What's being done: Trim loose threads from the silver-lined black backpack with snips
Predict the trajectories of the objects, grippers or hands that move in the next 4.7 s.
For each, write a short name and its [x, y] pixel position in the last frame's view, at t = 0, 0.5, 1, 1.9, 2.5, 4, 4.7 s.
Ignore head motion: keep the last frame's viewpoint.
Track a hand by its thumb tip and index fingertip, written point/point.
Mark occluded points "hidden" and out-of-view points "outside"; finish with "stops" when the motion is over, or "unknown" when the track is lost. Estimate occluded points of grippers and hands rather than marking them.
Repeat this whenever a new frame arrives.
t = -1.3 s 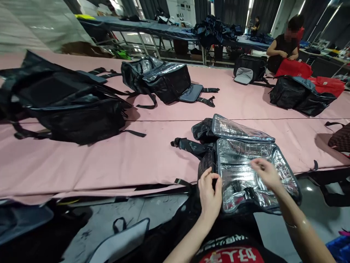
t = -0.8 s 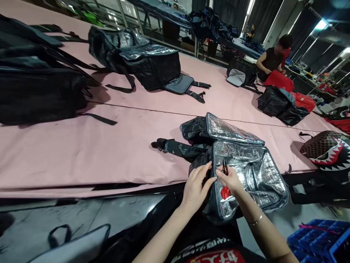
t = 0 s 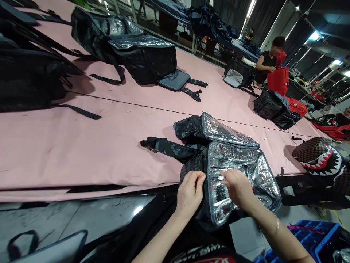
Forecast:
silver-lined black backpack: [235, 167] [236, 166] [236, 168] [239, 170] [239, 169] [239, 169] [226, 173]
red-handled thread snips: [222, 178] [223, 176] [227, 171] [218, 185] [216, 183] [252, 185] [251, 245]
left hand: [202, 177]/[204, 180] [202, 177]/[204, 180] [185, 170]/[179, 160] [208, 186]/[205, 188] [210, 186]/[205, 188] [213, 187]/[209, 181] unknown
right hand: [223, 180]/[220, 176] [223, 178]/[221, 178] [226, 173]/[223, 170] [216, 188]/[215, 182] [216, 187]/[214, 181] [248, 189]/[247, 182] [251, 246]/[239, 249]

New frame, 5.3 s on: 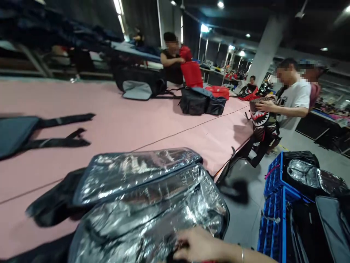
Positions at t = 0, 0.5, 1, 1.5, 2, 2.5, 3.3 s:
silver-lined black backpack: [150, 212] [151, 215] [162, 215] [162, 215] [161, 215] [160, 214] [158, 217]
red-handled thread snips: hidden hidden [182, 237] [187, 240] [193, 244] [199, 247] [180, 249]
right hand: [176, 260]/[173, 255] outside [185, 238]/[177, 237] [181, 239]/[174, 240] [180, 239]/[175, 239] [187, 229]/[184, 228] [187, 245]/[182, 251]

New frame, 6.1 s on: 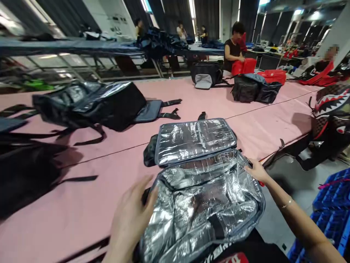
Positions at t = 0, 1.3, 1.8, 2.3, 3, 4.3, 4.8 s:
red-handled thread snips: hidden [225, 166] [225, 165] [222, 164] [217, 162] [225, 161] [227, 161]
right hand: [245, 167]/[240, 159] [215, 160]/[223, 167] [216, 160]/[221, 165] unknown

